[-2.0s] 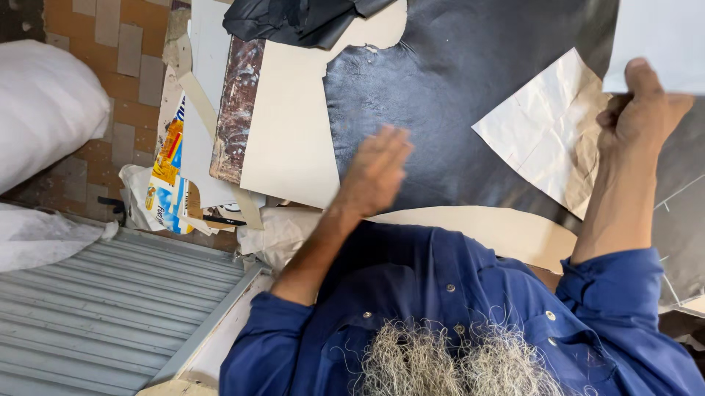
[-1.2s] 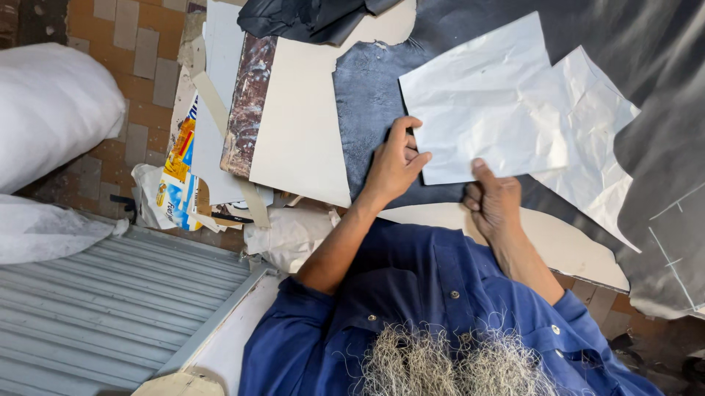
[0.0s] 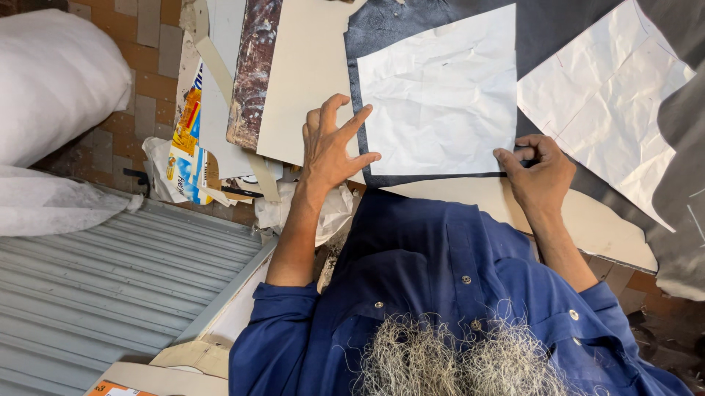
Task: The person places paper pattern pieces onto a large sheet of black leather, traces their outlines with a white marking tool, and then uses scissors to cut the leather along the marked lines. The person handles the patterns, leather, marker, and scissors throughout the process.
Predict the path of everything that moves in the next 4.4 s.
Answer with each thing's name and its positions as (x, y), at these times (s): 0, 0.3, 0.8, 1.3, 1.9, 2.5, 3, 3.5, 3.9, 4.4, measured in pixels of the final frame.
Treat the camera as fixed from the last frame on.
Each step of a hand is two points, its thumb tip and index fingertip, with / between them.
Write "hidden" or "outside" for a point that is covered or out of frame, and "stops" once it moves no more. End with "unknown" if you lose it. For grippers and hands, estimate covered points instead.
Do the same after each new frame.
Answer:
small pale blue tailor's chalk: hidden hidden hidden hidden hidden hidden (507, 154) (376, 164) (373, 168) (428, 176)
left hand: (377, 162)/(371, 112) (374, 164)/(368, 113) (371, 165)/(365, 113) (388, 148)/(362, 114) (397, 147)/(390, 95) (396, 165)/(387, 98) (384, 160)/(394, 91) (376, 142)/(404, 85) (376, 121)/(406, 80) (377, 113)/(412, 80)
right hand: (500, 153)/(518, 147) (498, 154)/(515, 147) (494, 154)/(512, 149) (491, 155)/(510, 148) (495, 155)/(514, 149) (494, 159)/(515, 150) (513, 161)/(508, 139) (387, 177)/(376, 167) (381, 177)/(376, 171) (438, 180)/(431, 175)

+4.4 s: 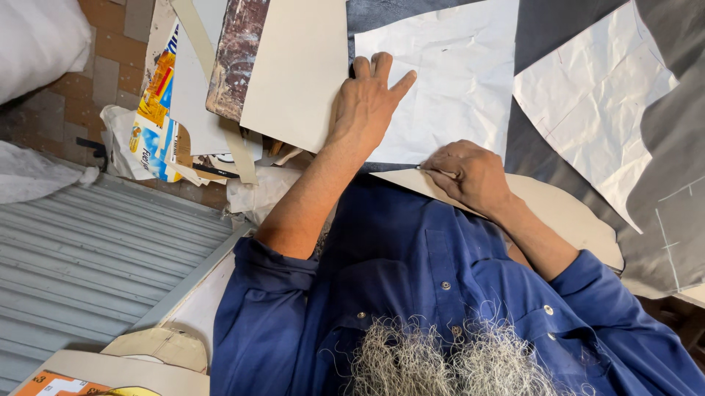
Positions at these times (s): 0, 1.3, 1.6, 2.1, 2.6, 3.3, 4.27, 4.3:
small pale blue tailor's chalk: (422, 167) (495, 169) (475, 169) hidden hidden hidden hidden hidden
left hand: (372, 98)/(412, 67) (370, 111)/(415, 69) (371, 111)/(419, 69) (365, 115)/(415, 68) (406, 133)/(413, 80) (412, 134)/(413, 79) (439, 134)/(429, 78) (439, 135)/(429, 79)
right hand: (432, 171)/(425, 166) (501, 175)/(498, 166) (485, 178)/(482, 169) (521, 128)/(505, 130) (513, 81)/(517, 93) (506, 75)/(509, 83) stops

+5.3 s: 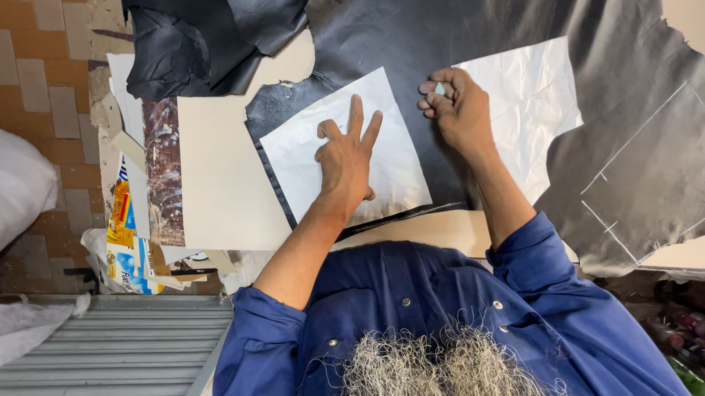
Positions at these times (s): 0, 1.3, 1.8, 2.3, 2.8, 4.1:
small pale blue tailor's chalk: (439, 89) (414, 135) (433, 197) (361, 127) hidden hidden
left hand: (369, 201)/(375, 112) (382, 181)/(371, 83) (387, 185)/(373, 83) (389, 180)/(360, 131) (386, 175)/(358, 144) (387, 179)/(360, 132)
right hand: (435, 93)/(432, 82) (410, 137)/(415, 127) (433, 200)/(437, 194) (368, 130)/(367, 120) (281, 135)/(255, 126) (317, 103)/(298, 95)

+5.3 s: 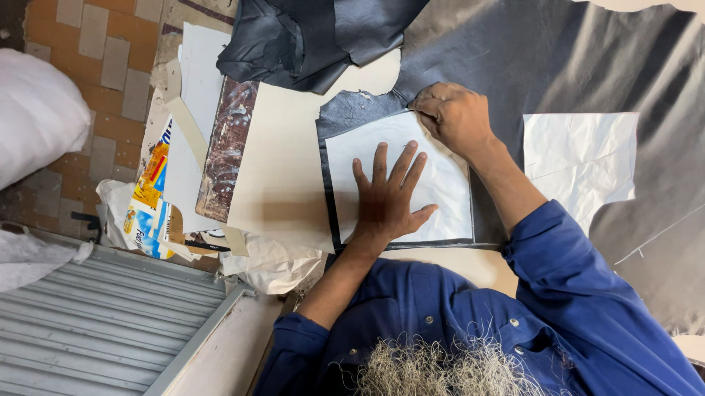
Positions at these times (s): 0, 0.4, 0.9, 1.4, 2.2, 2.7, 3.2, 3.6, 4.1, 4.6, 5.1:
small pale blue tailor's chalk: (411, 109) (361, 122) (338, 127) (426, 181) (547, 256) (582, 295) (596, 311) (606, 309) (612, 306) hidden hidden
left hand: (433, 211)/(422, 156) (434, 209)/(419, 164) (435, 207)/(416, 166) (431, 210)/(422, 158) outside outside outside outside (514, 339)/(505, 322) outside outside
right hand: (417, 113)/(413, 106) (370, 129)/(361, 120) (351, 131)/(344, 123) (324, 145)/(314, 138) (548, 262)/(553, 255) (583, 299)/(587, 293) (597, 317)/(602, 311) (607, 312)/(610, 305) (614, 305)/(620, 298) (569, 285)/(567, 282) (544, 274)/(541, 271)

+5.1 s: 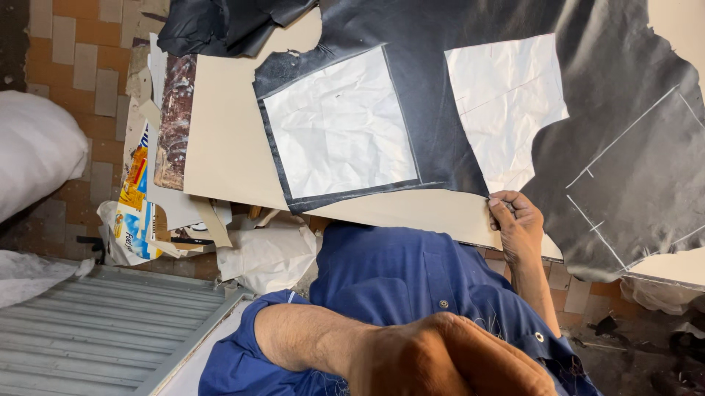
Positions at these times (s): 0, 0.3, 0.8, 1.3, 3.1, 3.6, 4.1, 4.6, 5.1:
left hand: outside (417, 334)/(416, 336) (331, 149)/(339, 177) (421, 192)/(418, 219) unknown
right hand: (492, 198)/(490, 197) (493, 196)/(492, 195) (484, 206)/(483, 203) (494, 257)/(492, 253) (627, 224)/(635, 223) (629, 222)/(636, 222) (628, 223)/(634, 222) (627, 221)/(633, 219) (521, 189)/(526, 175)

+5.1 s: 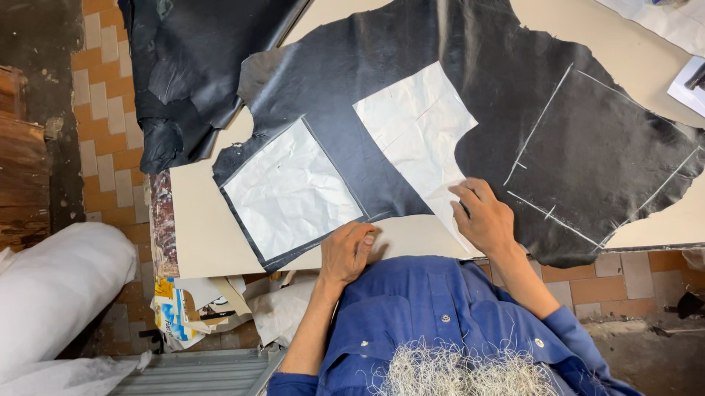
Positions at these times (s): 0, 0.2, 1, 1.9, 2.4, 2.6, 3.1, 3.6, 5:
curved white paper pattern with pointed tip: (421, 132) (415, 127) (377, 132) (412, 169) (414, 175) (410, 175) (418, 178) (414, 175) (423, 172)
left hand: (372, 233)/(374, 230) (347, 229)/(351, 228) (365, 194)/(368, 173) (413, 206)/(417, 185) (362, 178)/(371, 147) (364, 182)/(373, 149) (365, 181)/(374, 147) (364, 175)/(374, 141) (366, 170)/(373, 134)
right hand: (454, 204)/(453, 190) (428, 192)/(422, 174) (431, 226)/(439, 205) (486, 234)/(493, 218) (477, 235)/(484, 216) (482, 235)/(489, 216) (485, 236)/(490, 219) (485, 236)/(487, 217) (482, 208)/(510, 184)

